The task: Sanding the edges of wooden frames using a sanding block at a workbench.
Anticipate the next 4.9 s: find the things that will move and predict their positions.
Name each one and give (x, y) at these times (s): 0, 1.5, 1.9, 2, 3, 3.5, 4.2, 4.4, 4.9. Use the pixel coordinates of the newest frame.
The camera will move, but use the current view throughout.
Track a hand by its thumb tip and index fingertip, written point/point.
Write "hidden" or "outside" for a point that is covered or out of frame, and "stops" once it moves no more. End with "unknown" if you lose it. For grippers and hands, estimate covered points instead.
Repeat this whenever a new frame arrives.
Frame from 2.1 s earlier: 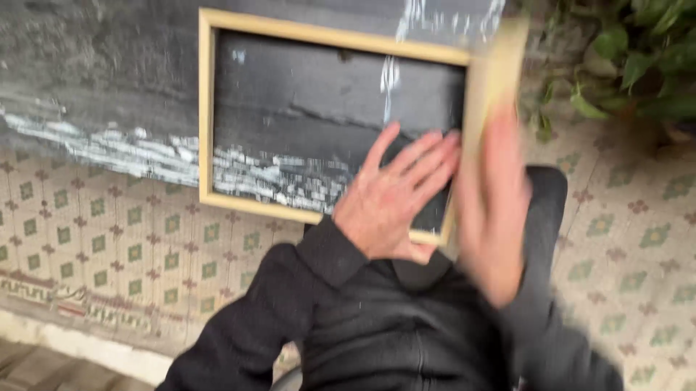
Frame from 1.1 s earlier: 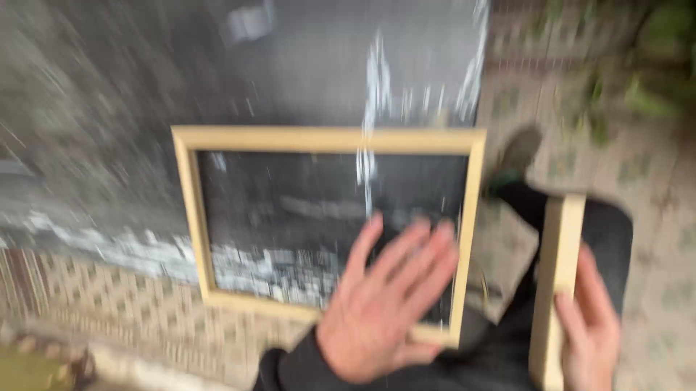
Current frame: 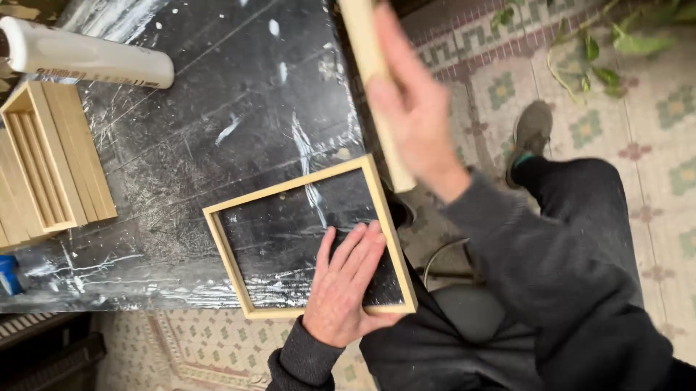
rectangular wooden frame: (310, 244) (323, 221) (316, 185) (322, 184) (331, 207) (333, 206) (332, 201) stops
sanding block: (375, 81) (525, 245) (454, 292) (445, 291) (419, 211) (413, 216) (411, 290) (412, 228) (408, 207)
left hand: (399, 313)/(379, 233) (383, 349)/(394, 324) (353, 309)/(358, 293) (354, 309)/(357, 292) (419, 313)/(398, 246) (423, 314)/(395, 238) stops
right hand: (376, 81)/(390, 16) (528, 245)/(535, 192) (461, 300)/(458, 246) (453, 302)/(450, 247) (404, 210)/(421, 157) (399, 208)/(422, 151) (402, 306)/(426, 246) (403, 244)/(426, 190) (395, 203)/(410, 149)

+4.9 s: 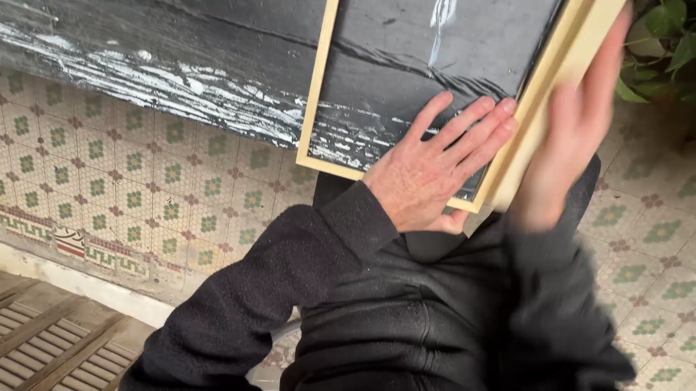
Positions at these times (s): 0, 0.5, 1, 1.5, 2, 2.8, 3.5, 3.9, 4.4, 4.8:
rectangular wooden frame: (435, 46) (438, 35) (443, 28) (432, 49) (421, 58) (417, 61) (428, 63) (433, 45) (428, 34) (421, 42)
sanding block: (557, 92) (567, 66) (578, 30) outside outside (526, 131) outside outside (520, 135) (523, 125)
left hand: (468, 221)/(510, 119) (464, 218)/(512, 116) (462, 220)/(519, 104) (466, 219)/(518, 89) (460, 221)/(495, 101) (458, 225)/(491, 105) (465, 212)/(511, 93) (465, 212)/(514, 84) (462, 214)/(510, 78) (457, 218)/(506, 85)
right hand: (563, 78)/(615, 19) (589, 35)/outside (592, 12)/outside outside outside (519, 152)/(549, 95) outside outside (527, 129)/(555, 85) (517, 139)/(554, 94)

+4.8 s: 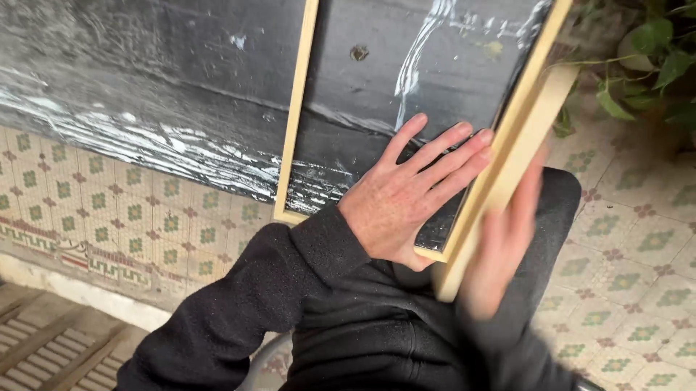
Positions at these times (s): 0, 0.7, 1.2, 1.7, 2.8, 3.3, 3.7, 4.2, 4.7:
rectangular wooden frame: (405, 92) (411, 105) (417, 96) (418, 98) (417, 94) (412, 87) (421, 94) (418, 98) (420, 90)
sanding block: (505, 182) (518, 173) (517, 151) (539, 129) (523, 157) (548, 83) (515, 201) (545, 132) (557, 89)
left hand: (438, 265)/(487, 146) (431, 267)/(494, 157) (444, 273)/(499, 148) (428, 269)/(496, 151) (439, 261)/(482, 181) (438, 260)/(474, 181) (447, 248)/(478, 184) (454, 269)/(482, 180) (449, 264)/(479, 181)
right hand: (496, 201)/(538, 151) (511, 185)/(554, 137) (505, 166)/(549, 114) (535, 128)/(588, 77) (513, 174)/(569, 122) (528, 129)/(593, 76) (505, 212)/(562, 165) (558, 114)/(622, 59) (572, 78)/(626, 32)

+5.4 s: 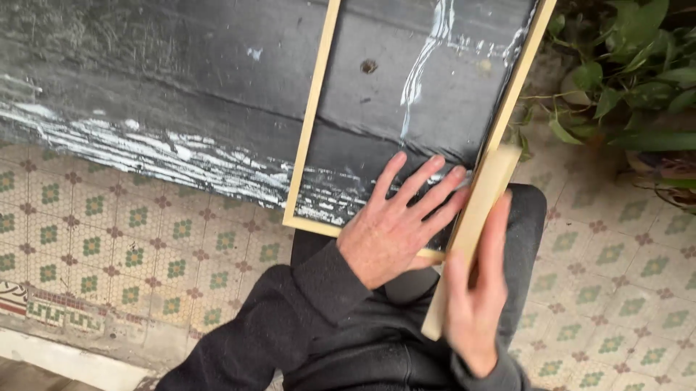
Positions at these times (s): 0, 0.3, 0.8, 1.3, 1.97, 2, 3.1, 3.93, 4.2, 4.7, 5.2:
rectangular wooden frame: (411, 103) (419, 108) (415, 105) (406, 105) (401, 117) (401, 110) (369, 123) (433, 93) stops
sanding block: (471, 241) (549, 44) (558, 48) (541, 35) (603, 31) (593, 48) (470, 188) (488, 186) (486, 186) (491, 178) (498, 168)
left hand: (442, 258)/(464, 189) (437, 265)/(465, 188) (432, 251)/(466, 192) (438, 267)/(462, 193) (426, 268)/(454, 193) (425, 268)/(453, 191) (431, 205)/(443, 177) (522, 54)/outside (510, 47)/outside (495, 89)/(522, 23) (412, 280)/(423, 273)
right hand: (464, 241)/(510, 196) (536, 56)/outside (569, 28)/outside (537, 35)/outside outside (600, 24)/outside (473, 176)/(476, 155) (490, 177)/(490, 153) (488, 177)/(488, 153) (491, 175)/(492, 149) (498, 170)/(504, 140)

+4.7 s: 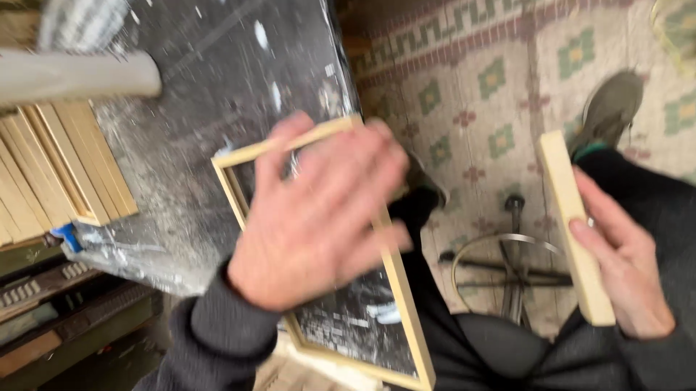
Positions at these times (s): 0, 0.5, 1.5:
rectangular wooden frame: (324, 255) (324, 255) outside
sanding block: (576, 228) (566, 223) (266, 333)
left hand: (397, 217)/(381, 145) outside outside
right hand: (570, 226)/(573, 179) (562, 228)/(568, 176) (303, 349)/(239, 336)

